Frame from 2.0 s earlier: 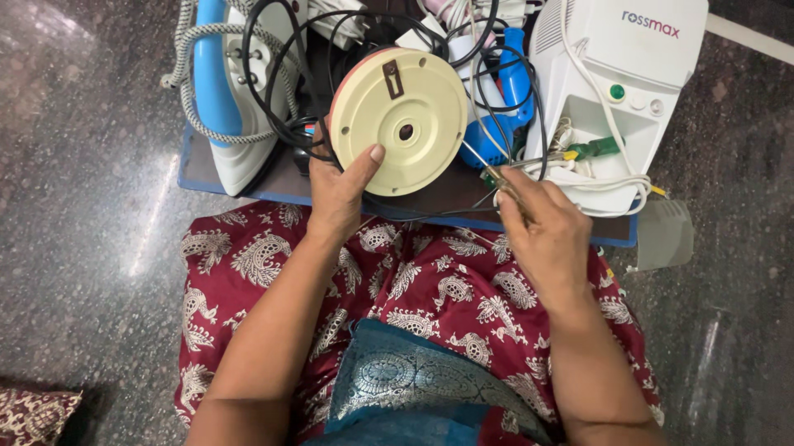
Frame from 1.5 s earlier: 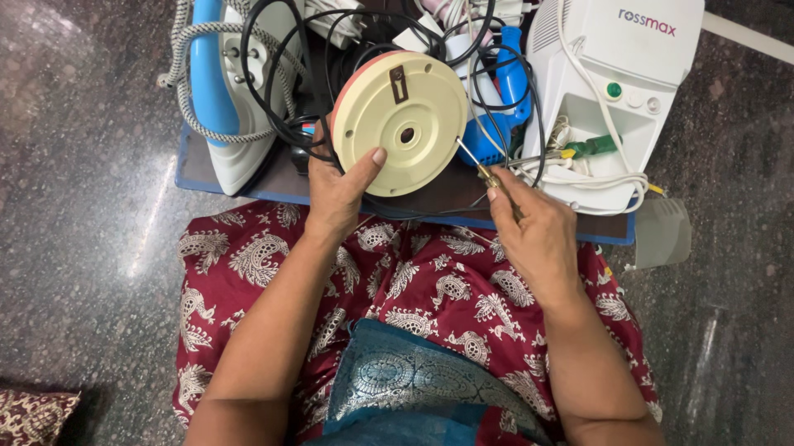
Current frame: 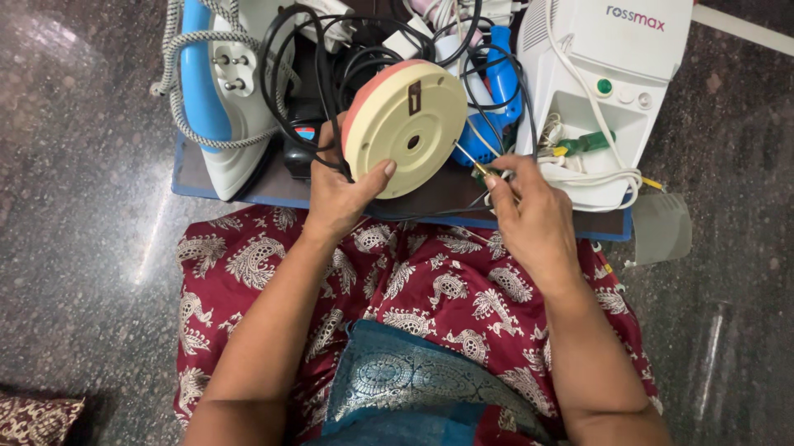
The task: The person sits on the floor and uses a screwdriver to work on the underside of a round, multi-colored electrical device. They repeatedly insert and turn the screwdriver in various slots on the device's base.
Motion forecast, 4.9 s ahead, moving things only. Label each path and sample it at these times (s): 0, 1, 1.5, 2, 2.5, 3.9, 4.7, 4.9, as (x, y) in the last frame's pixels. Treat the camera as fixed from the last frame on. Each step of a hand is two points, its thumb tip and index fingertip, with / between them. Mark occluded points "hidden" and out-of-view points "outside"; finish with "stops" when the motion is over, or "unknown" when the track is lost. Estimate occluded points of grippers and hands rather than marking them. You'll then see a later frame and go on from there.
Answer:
round cream and red extension cord reel: (404, 130) (403, 129) (428, 134) (438, 130) (419, 129) (428, 131) (398, 110) (401, 111)
screwdriver with amber handle: (489, 177) (490, 174) (429, 196) (446, 205) (511, 176) (497, 153) (451, 236) (436, 232)
left hand: (391, 167)/(365, 118) (394, 167)/(365, 119) (414, 176)/(385, 121) (425, 170)/(389, 111) (404, 160)/(386, 109) (417, 173)/(391, 109) (377, 136)/(367, 98) (381, 137)/(371, 100)
right hand: (494, 178)/(503, 164) (499, 185)/(497, 179) (441, 215)/(436, 180) (455, 200)/(438, 210) (502, 192)/(515, 163) (519, 154)/(485, 173) (451, 249)/(453, 219) (438, 242)/(435, 214)

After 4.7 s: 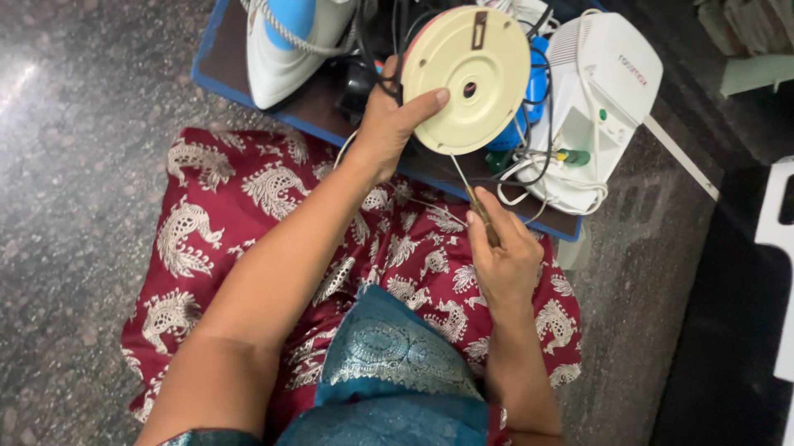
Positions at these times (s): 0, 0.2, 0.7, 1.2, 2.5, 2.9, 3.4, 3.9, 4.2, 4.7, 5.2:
round cream and red extension cord reel: (466, 81) (468, 82) (482, 91) (490, 103) (473, 84) (483, 96) (484, 99) (482, 101) (474, 98) (470, 105) (471, 115)
screwdriver with amber handle: (476, 203) (465, 197) (459, 184) (454, 206) (554, 164) (539, 172) (522, 164) (512, 169) (504, 182) (505, 158) (502, 135)
left hand: (445, 96)/(432, 59) (448, 98)/(433, 63) (464, 123)/(443, 63) (471, 139)/(450, 72) (449, 91)/(437, 60) (464, 108)/(450, 55) (469, 121)/(456, 70) (462, 136)/(451, 77) (454, 125)/(441, 74) (455, 124)/(444, 80) (451, 134)/(444, 88)
right hand: (473, 214)/(483, 189) (462, 207)/(471, 181) (464, 199)/(468, 181) (458, 210)/(447, 205) (555, 178)/(567, 155) (538, 185)/(549, 163) (523, 175)/(532, 166) (510, 179)/(521, 174) (514, 175)/(494, 183) (497, 170)/(514, 136) (500, 154)/(508, 122)

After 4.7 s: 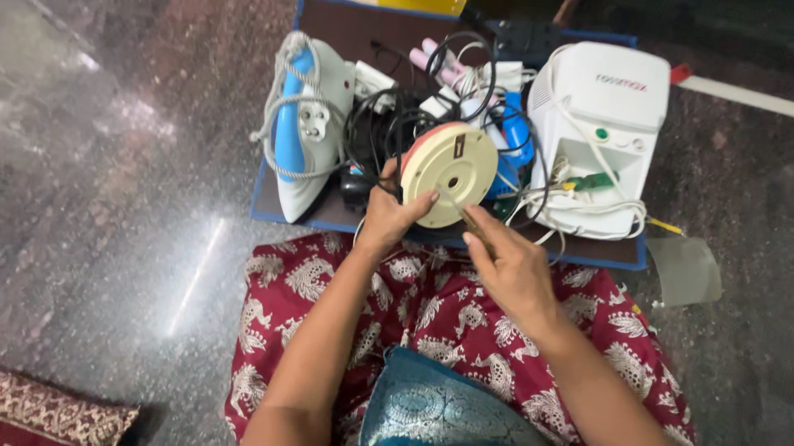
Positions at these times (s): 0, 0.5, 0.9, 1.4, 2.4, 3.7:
round cream and red extension cord reel: (449, 175) (461, 181) (457, 179) (406, 194) (422, 187) (436, 192)
screwdriver with amber handle: (469, 222) (454, 203) (469, 220) (471, 235) (474, 263) (451, 266)
left hand: (436, 196)/(422, 160) (443, 204)/(430, 165) (439, 204)/(424, 164) (397, 210)/(373, 172) (404, 208)/(392, 172) (424, 212)/(407, 184)
right hand: (467, 234)/(470, 200) (457, 221)/(458, 189) (467, 216)/(454, 233) (385, 138)/(393, 132) (477, 274)/(478, 246) (455, 276)/(464, 266)

